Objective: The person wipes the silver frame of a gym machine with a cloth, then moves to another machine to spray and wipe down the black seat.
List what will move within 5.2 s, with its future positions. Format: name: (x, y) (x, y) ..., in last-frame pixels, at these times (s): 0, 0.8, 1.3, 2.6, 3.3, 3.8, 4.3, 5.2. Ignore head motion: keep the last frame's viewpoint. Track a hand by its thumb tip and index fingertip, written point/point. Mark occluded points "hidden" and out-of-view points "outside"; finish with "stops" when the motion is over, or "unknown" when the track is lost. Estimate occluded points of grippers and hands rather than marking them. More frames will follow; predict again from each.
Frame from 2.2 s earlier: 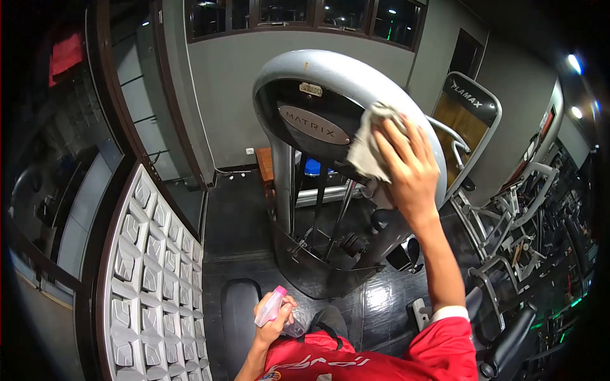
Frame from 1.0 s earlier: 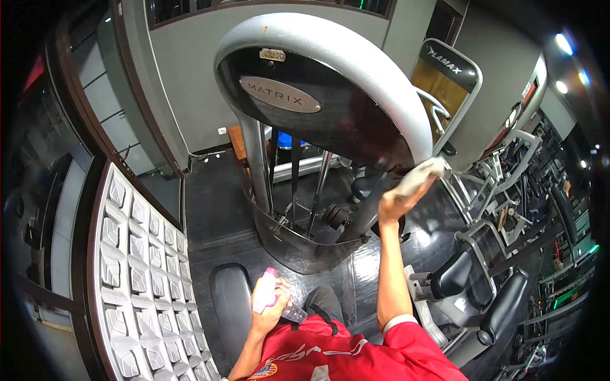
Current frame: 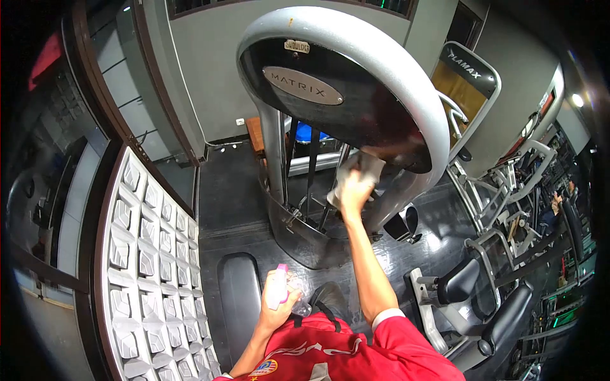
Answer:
grey cleaning cloth: (356, 175) (360, 191) (335, 202) (334, 170) (331, 171) (329, 168) (324, 204) (334, 174)
clear spray bottle with pink nozzle: (287, 294) (287, 282) (281, 270) (303, 265) (300, 273) (298, 273) (294, 275) (292, 282)
left hand: (300, 291)/(288, 278) (299, 278)/(290, 263) (293, 265)/(283, 251) (314, 261)/(304, 248) (308, 266)/(298, 256) (306, 267)/(296, 259) (301, 268)/(291, 259) (300, 274)/(290, 266)
right hand: (350, 171)/(355, 157) (361, 189)/(371, 171) (327, 203)/(338, 186) (334, 168)/(335, 163) (340, 155)/(336, 147) (336, 154)/(336, 147) (327, 200)/(324, 195) (339, 180)/(341, 172)

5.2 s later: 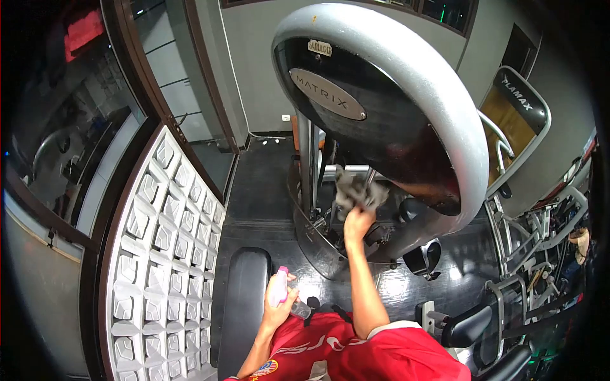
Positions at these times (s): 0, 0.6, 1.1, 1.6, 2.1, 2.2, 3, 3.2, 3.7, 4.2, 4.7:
grey cleaning cloth: (358, 192) (353, 180) (363, 192) (350, 220) (363, 189) (356, 191) (353, 197) (349, 218) (354, 190) (356, 203) (349, 223)
clear spray bottle with pink nozzle: (288, 294) (295, 292) (290, 286) (285, 284) (289, 283) (289, 283) (291, 284) (292, 282) stops
left hand: (298, 289)/(290, 278) (306, 287)/(300, 277) (299, 280)/(294, 272) (295, 280)/(290, 271) (299, 283)/(294, 270) (299, 283)/(294, 270) (304, 282)/(298, 272) (305, 280)/(299, 269) (304, 281)/(299, 269) (304, 275)/(298, 263) (302, 278)/(297, 268)
right hand: (363, 200)/(367, 191) (372, 178)/(369, 177) (370, 192)/(365, 189) (350, 219)/(354, 208) (366, 189)/(370, 183) (362, 195)/(366, 188) (361, 194)/(361, 188) (350, 213)/(353, 210) (362, 180)/(361, 178) (364, 193)/(367, 188) (352, 220)/(353, 222)

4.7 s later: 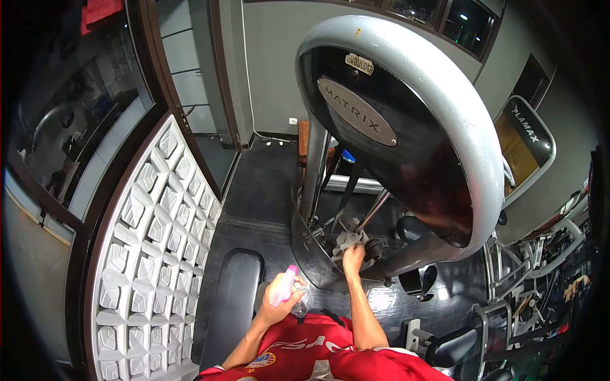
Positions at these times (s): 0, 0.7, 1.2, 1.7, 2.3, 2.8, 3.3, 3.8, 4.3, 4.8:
grey cleaning cloth: (350, 238) (355, 222) (365, 220) (351, 247) (309, 206) (318, 170) (320, 215) (335, 305) (358, 362) outside
clear spray bottle with pink nozzle: (290, 291) (291, 293) (292, 293) (287, 294) (276, 292) (270, 293) (268, 298) (272, 332) (292, 364) outside
left hand: (302, 292)/(298, 281) (304, 292)/(300, 279) (304, 291)/(301, 281) (299, 294)/(295, 284) (287, 290)/(282, 282) (279, 292)/(273, 281) (278, 299)/(272, 286) (283, 336)/(276, 321) (303, 367)/(310, 360) outside
right hand: (354, 236)/(354, 237) (361, 227)/(359, 228) (376, 213)/(372, 205) (357, 245)/(356, 244) (331, 203)/(330, 194) (319, 167)/(327, 160) (329, 215)/(327, 207) (347, 306)/(342, 295) (367, 371)/(373, 359) outside

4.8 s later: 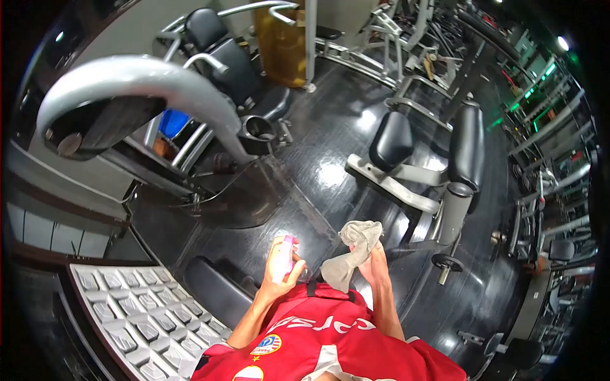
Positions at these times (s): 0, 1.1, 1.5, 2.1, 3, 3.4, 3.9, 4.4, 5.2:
grey cleaning cloth: (354, 250) (412, 167) (391, 122) (389, 68) (419, 43) (441, 63) (470, 96) (492, 104) (521, 112)
clear spray bottle with pink nozzle: (285, 260) (364, 150) (344, 97) (350, 49) (391, 26) (419, 36) (455, 52) (485, 77) (508, 90)
left hand: (302, 260)/(296, 249) (371, 153)/(370, 141) (352, 98)/(349, 92) (355, 50)/(354, 48) (396, 29)/(397, 28) (422, 40)/(426, 39) (456, 55)/(458, 54) (486, 80)/(488, 81) (509, 93)/(511, 93)
right hand: (367, 238)/(364, 228) (426, 163)/(419, 158) (406, 119)/(399, 116) (401, 66)/(395, 66) (425, 43)/(425, 45) (444, 62)/(449, 66) (473, 96)/(476, 102) (494, 103)/(496, 109) (523, 113)/(522, 114)

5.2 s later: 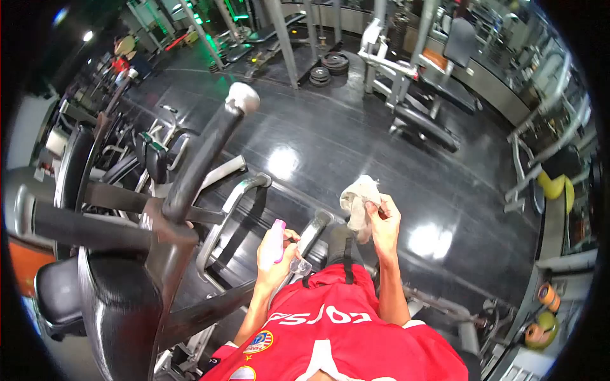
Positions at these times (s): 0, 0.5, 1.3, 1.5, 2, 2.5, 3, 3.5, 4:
grey cleaning cloth: (359, 203) (318, 117) (229, 112) (216, 115) (171, 160) (149, 189) (132, 211) (110, 228) (60, 246)
clear spray bottle with pink nozzle: (285, 250) (281, 164) (243, 136) (232, 130) (185, 146) (153, 195) (110, 252) (105, 270) (96, 258)
left hand: (295, 246)/(290, 234) (283, 154)/(273, 153) (242, 127)/(234, 129) (230, 121)/(220, 125) (182, 141)/(169, 152) (146, 194)/(143, 202) (101, 251)/(97, 261) (96, 269)/(94, 275) (89, 258)/(86, 264)
right hand: (368, 202)/(367, 199) (327, 116)/(318, 109) (232, 106)/(226, 107) (213, 116)/(207, 117) (183, 155)/(166, 161) (149, 187)/(143, 192) (129, 207)/(124, 211) (103, 223)/(100, 227) (49, 242)/(45, 241)

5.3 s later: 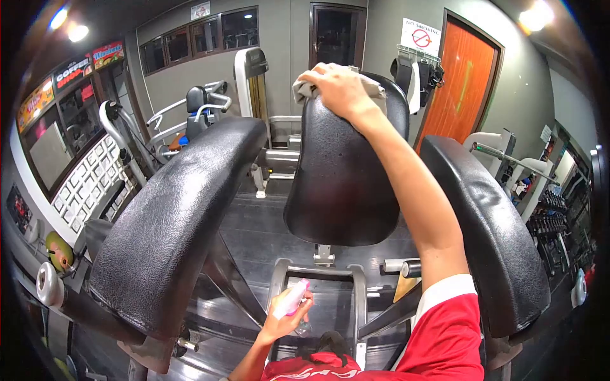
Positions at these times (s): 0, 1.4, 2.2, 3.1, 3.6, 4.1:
grey cleaning cloth: (335, 86) (388, 248) (351, 107) (309, 231) (339, 245) (302, 268)
clear spray bottle with pink nozzle: (295, 306) (284, 331) (271, 338) stops
left hand: (308, 302)/(309, 297) (296, 326)/(296, 320) (280, 331)/(279, 321) (276, 334)/(275, 329) stops
right hand: (323, 82)/(308, 74) (401, 226)/(403, 215) (316, 80)/(304, 75) (286, 240)/(285, 229) (339, 254)/(336, 246) (318, 259)/(312, 261)

